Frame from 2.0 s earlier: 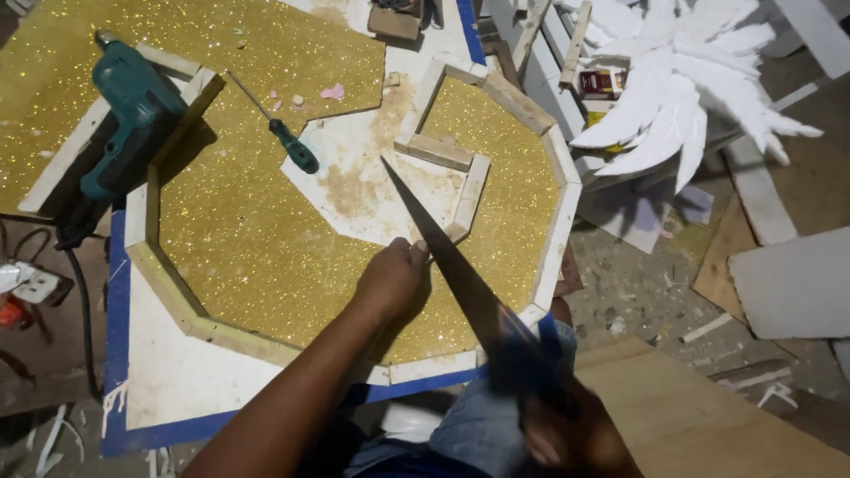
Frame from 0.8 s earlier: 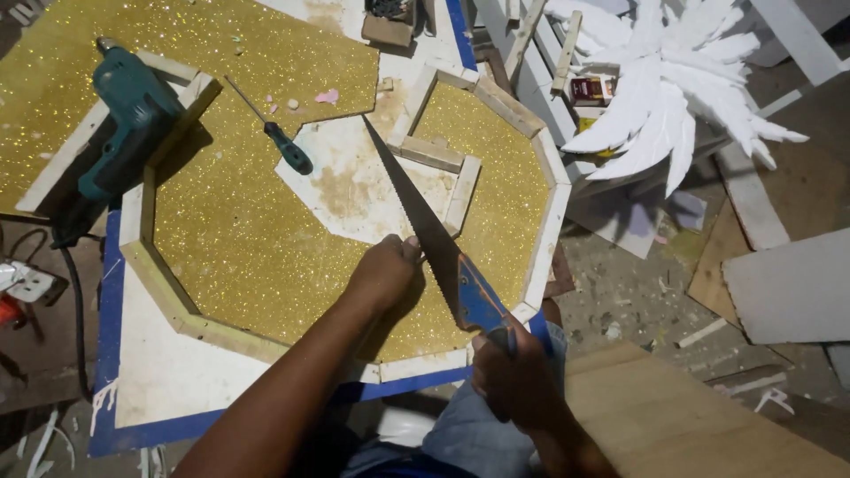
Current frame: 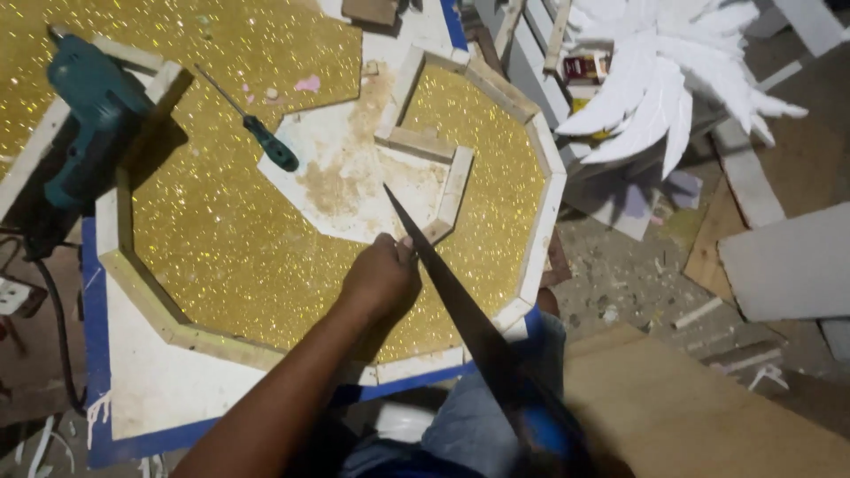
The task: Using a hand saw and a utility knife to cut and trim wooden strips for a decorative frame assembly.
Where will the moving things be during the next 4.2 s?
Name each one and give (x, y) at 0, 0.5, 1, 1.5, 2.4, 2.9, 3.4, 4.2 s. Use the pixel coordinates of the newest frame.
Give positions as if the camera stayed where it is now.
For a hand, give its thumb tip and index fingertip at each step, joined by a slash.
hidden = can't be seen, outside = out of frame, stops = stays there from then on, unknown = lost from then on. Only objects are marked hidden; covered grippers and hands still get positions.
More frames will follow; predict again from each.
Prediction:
hand saw with blue handle: (478, 332) (460, 307) (448, 289) (449, 268) (471, 316) (473, 329) (463, 328) (429, 275)
long wooden strip: (406, 246) (407, 251) (393, 235) (407, 239) (407, 242) stops
right hand: (541, 418)/(525, 402) (535, 382)/(534, 371) (489, 396)/(490, 367) (492, 379)/(503, 388) (554, 395)/(547, 425) (538, 383)/(524, 373) (512, 380)/(509, 388) (464, 388)/(464, 331)

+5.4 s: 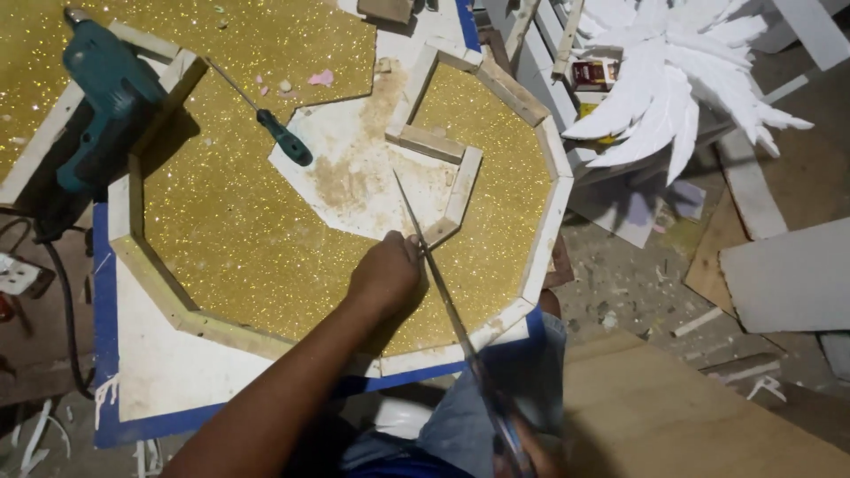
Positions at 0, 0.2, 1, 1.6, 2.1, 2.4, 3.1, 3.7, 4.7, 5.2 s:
hand saw with blue handle: (458, 325) (426, 253) (467, 290) (461, 320) (455, 316) (445, 265) (460, 231) (498, 169) (500, 176) (500, 176)
long wooden strip: (412, 242) (410, 242) (406, 237) (411, 235) (407, 242) (411, 237) (410, 231) (226, 232) (281, 197) (285, 200)
left hand: (414, 234)/(411, 259) (414, 240)/(418, 267) (405, 232)/(416, 261) (411, 230)/(409, 253) (413, 237)/(413, 261) (415, 233)/(413, 256) (418, 222)/(392, 229) (405, 286)/(387, 245) (364, 239)/(374, 233) (366, 239)/(373, 233)
right hand: (499, 431)/(502, 426) (454, 352)/(459, 299) (499, 428)/(503, 420) (531, 423)/(519, 442) (517, 450)/(531, 431) (484, 378)/(490, 377) (492, 341)/(498, 296) (500, 267)/(513, 224) (417, 275)/(408, 235) (409, 262)/(406, 237)

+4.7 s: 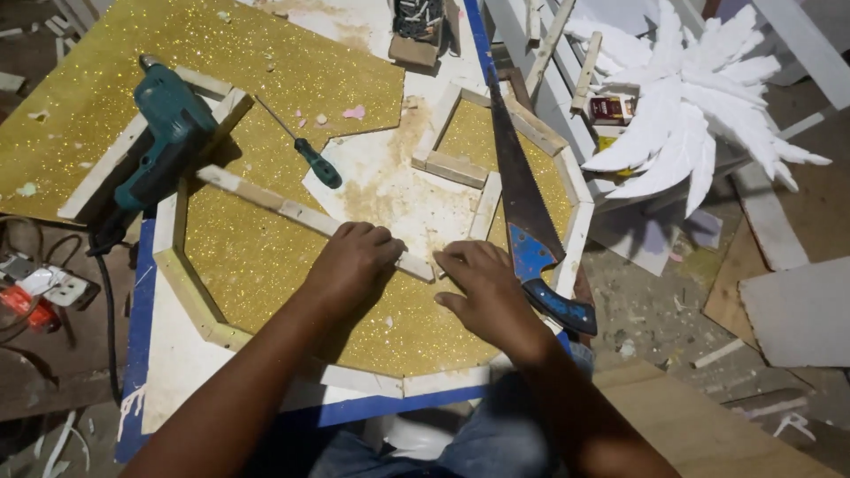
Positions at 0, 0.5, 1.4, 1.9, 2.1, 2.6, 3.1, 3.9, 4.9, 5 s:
long wooden strip: (316, 222) (319, 224) (315, 225) (315, 227) (313, 229) (312, 232) (311, 236) (309, 235) (298, 236) (299, 237)
left hand: (392, 263)/(401, 258) (393, 263)/(400, 257) (396, 269)/(401, 252) (363, 266)/(368, 242) (356, 262)/(365, 240) (360, 261)/(361, 242) (365, 269)/(358, 247) (365, 265)/(364, 246) (341, 287)/(368, 252) (340, 287)/(369, 250)
right hand: (442, 299)/(435, 260) (433, 287)/(430, 262) (428, 286)/(424, 260) (425, 288)/(429, 264) (424, 288)/(429, 264) (424, 288)/(429, 264) (426, 289)/(430, 265) (432, 289)/(430, 263) (431, 255)/(427, 253) (436, 262)/(429, 255)

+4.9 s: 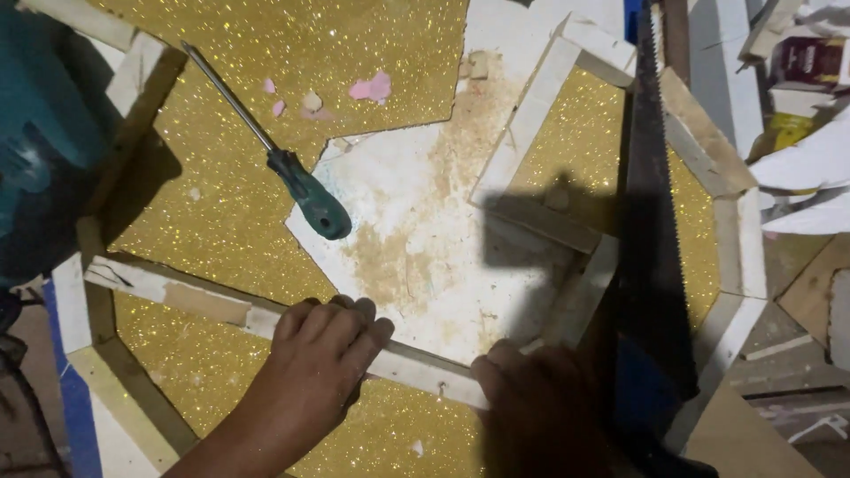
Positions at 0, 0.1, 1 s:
right hand: (488, 402)/(479, 374) (492, 395)/(480, 373) (498, 380)/(482, 371)

